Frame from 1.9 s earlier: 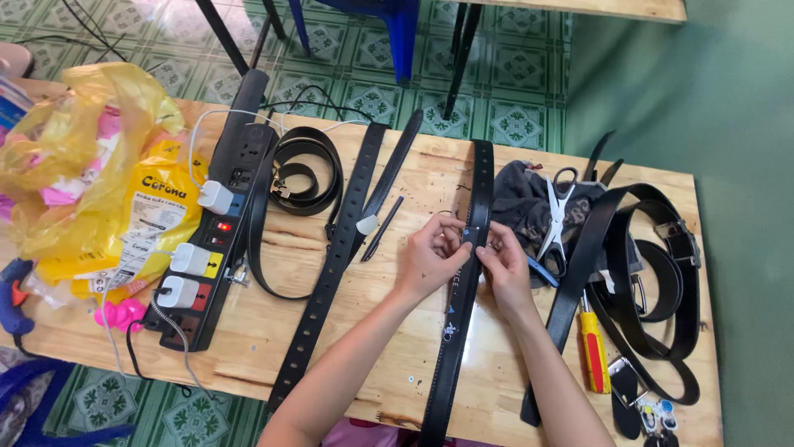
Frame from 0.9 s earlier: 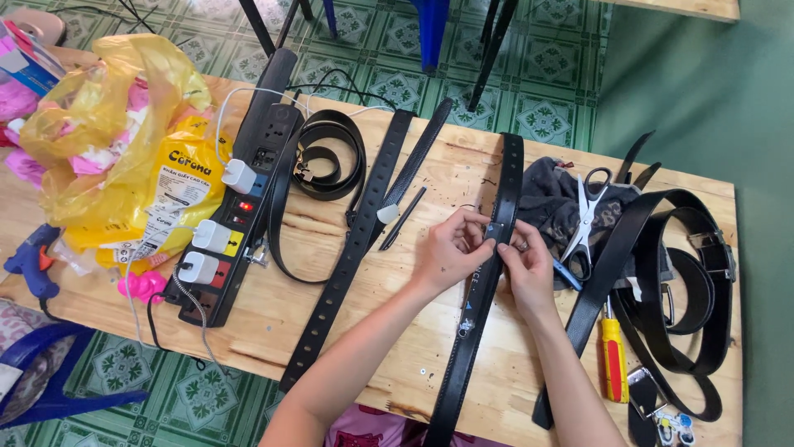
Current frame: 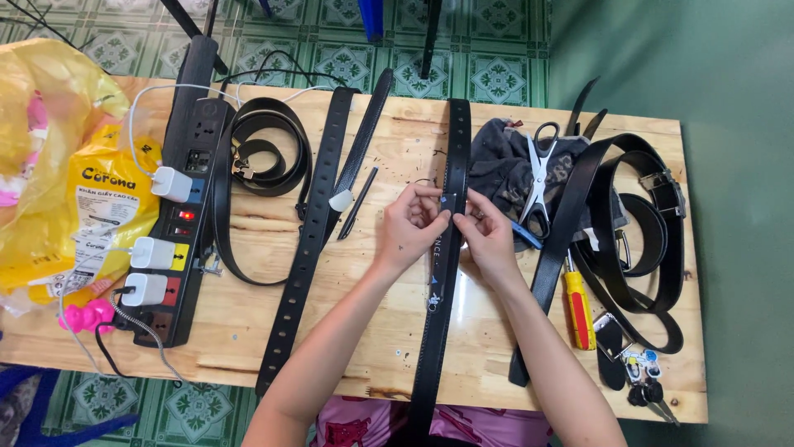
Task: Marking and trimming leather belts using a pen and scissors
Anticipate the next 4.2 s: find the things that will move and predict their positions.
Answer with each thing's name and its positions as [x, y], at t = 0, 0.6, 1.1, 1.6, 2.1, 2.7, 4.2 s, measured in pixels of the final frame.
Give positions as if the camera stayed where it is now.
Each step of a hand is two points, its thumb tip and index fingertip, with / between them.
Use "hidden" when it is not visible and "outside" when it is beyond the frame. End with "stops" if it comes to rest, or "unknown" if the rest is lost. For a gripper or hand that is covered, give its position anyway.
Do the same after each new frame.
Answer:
black leather belt with a few holes: [444, 267] [444, 266] [440, 270] [439, 281] [438, 284] [435, 279] [441, 261]
left hand: [448, 214]/[440, 194] [449, 209]/[449, 216] [441, 213]/[440, 199] [441, 219]/[443, 202] [439, 216]/[442, 199] [441, 214]/[445, 197] [442, 217]/[457, 212]
right hand: [457, 215]/[462, 186] [451, 218]/[458, 181] [451, 221]/[460, 187] [446, 232]/[456, 191] [446, 232]/[454, 190] [441, 242]/[455, 195] [444, 242]/[459, 198]

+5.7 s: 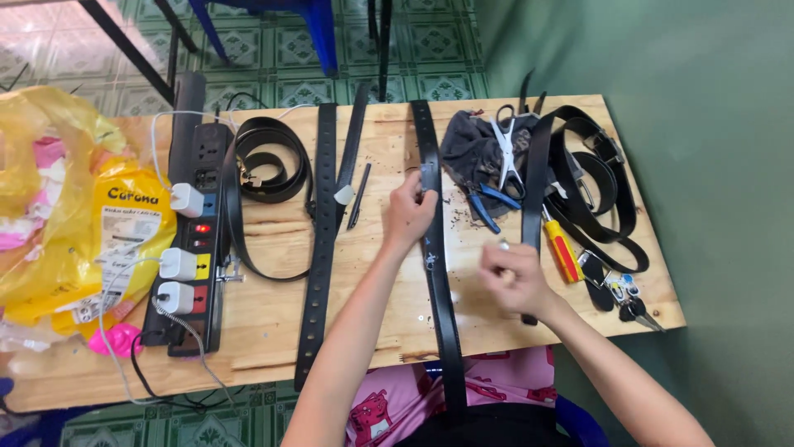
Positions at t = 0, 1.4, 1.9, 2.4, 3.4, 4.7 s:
black leather belt with a few holes: [435, 252] [428, 244] [428, 241] [432, 239] [438, 228] [439, 223]
black pen: [359, 196] [547, 229] [529, 237] [551, 215] [487, 194] [486, 196]
left hand: [424, 195]/[431, 182] [418, 188]/[418, 193] [418, 184]/[421, 191] [422, 184]/[428, 182] [432, 191]/[435, 178] [434, 195]/[438, 170]
right hand: [471, 269]/[487, 281] [543, 229]/[541, 219] [529, 239]/[525, 224] [563, 227]/[556, 229] [466, 174]/[460, 168] [467, 170]/[459, 170]

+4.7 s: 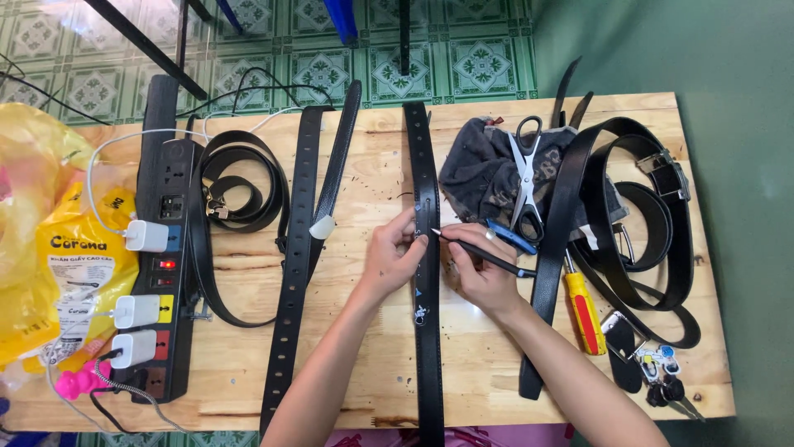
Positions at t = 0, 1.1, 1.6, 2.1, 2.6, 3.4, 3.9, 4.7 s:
clear plastic printed ruler: [421, 263] [421, 262] [421, 264] [422, 267] [422, 265] [403, 274] [400, 290] [402, 303]
black pen: [484, 255] [481, 257] [472, 253] [478, 260] [497, 271] [482, 262] [525, 302] [485, 264]
left hand: [423, 240]/[431, 209] [423, 239]/[432, 209] [425, 242]/[431, 208] [427, 244]/[436, 213] [413, 238]/[427, 219] [424, 243]/[428, 210] [406, 242]/[407, 229] [440, 253]/[444, 248]
right hand: [453, 236]/[442, 234] [449, 239]/[440, 236] [442, 239]/[432, 237] [444, 242]/[432, 241] [479, 246]/[467, 239] [463, 246]/[454, 242] [522, 297]/[502, 278] [450, 258]/[457, 230]

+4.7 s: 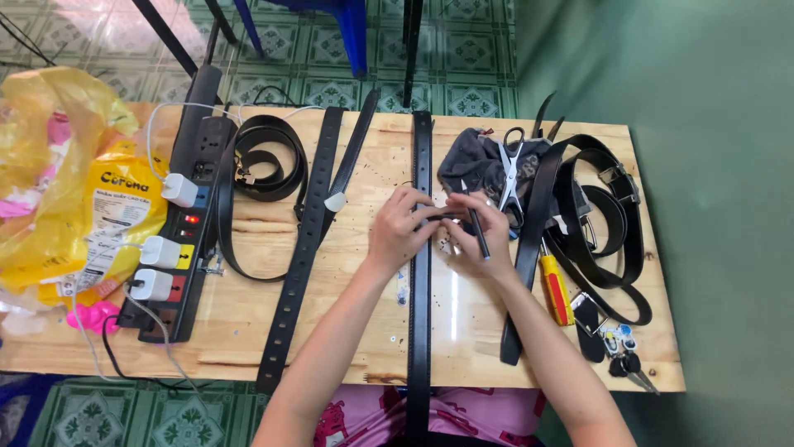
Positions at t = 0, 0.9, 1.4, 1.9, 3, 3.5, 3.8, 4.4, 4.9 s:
black pen: [475, 223] [481, 207] [469, 213] [459, 211] [449, 212] [443, 199] [400, 172] [364, 169] [368, 175]
left hand: [438, 218]/[442, 211] [431, 195]/[432, 193] [431, 198]/[433, 198] [426, 197]/[429, 196] [438, 211]/[437, 204] [430, 199]/[439, 197] [393, 185]/[394, 179] [369, 190]/[382, 168] [373, 190]/[385, 172]
right hand: [446, 220]/[454, 193] [460, 207]/[460, 203] [446, 211]/[451, 206] [451, 213]/[458, 208] [454, 210]/[467, 182] [451, 211]/[471, 180] [453, 209]/[472, 178] [457, 207]/[468, 181] outside

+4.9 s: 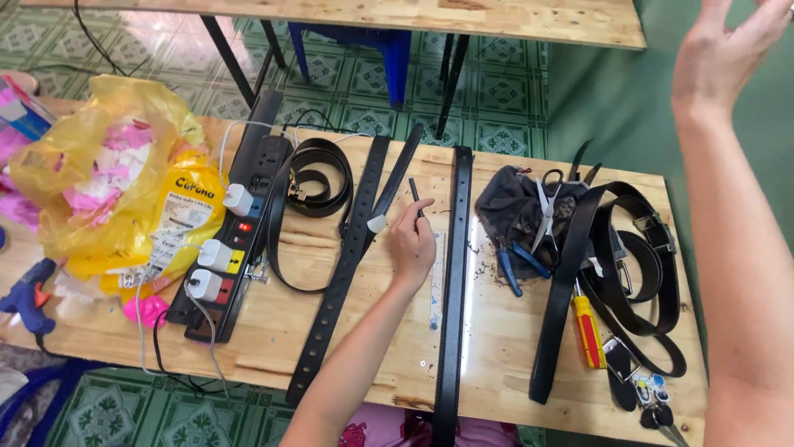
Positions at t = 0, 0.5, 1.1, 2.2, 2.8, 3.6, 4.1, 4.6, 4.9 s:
left hand: [421, 217]/[433, 201] [423, 219]/[436, 207] [432, 220]/[442, 209] [430, 220]/[444, 205] [420, 222]/[441, 198] [432, 226]/[431, 194] [440, 228]/[427, 203] [459, 220]/[447, 200] [464, 223]/[450, 201]
right hand: outside [646, 28]/outside [476, 249]/[469, 258] [494, 246]/[490, 261] [491, 249]/[490, 262] [491, 248]/[489, 258] stops

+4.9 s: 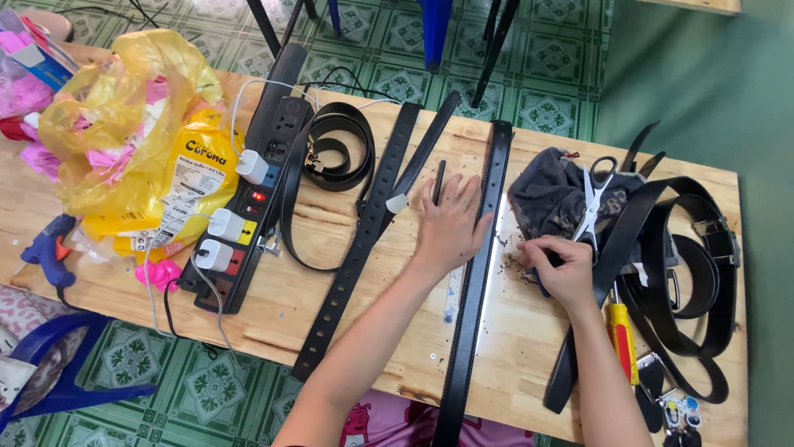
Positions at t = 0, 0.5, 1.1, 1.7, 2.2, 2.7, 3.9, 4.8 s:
left hand: [493, 213]/[479, 187] [489, 213]/[478, 191] [491, 215]/[481, 188] [487, 218]/[483, 192] [483, 216]/[479, 193] [508, 235]/[508, 238] [520, 238]/[524, 238] [508, 269]/[503, 250]
right hand: [524, 243]/[518, 253] [525, 242]/[520, 251] [526, 243]/[522, 254] [527, 241]/[523, 253] [527, 243]/[523, 255] [524, 245]/[524, 232] [523, 241]/[527, 240] [504, 262]/[500, 266]

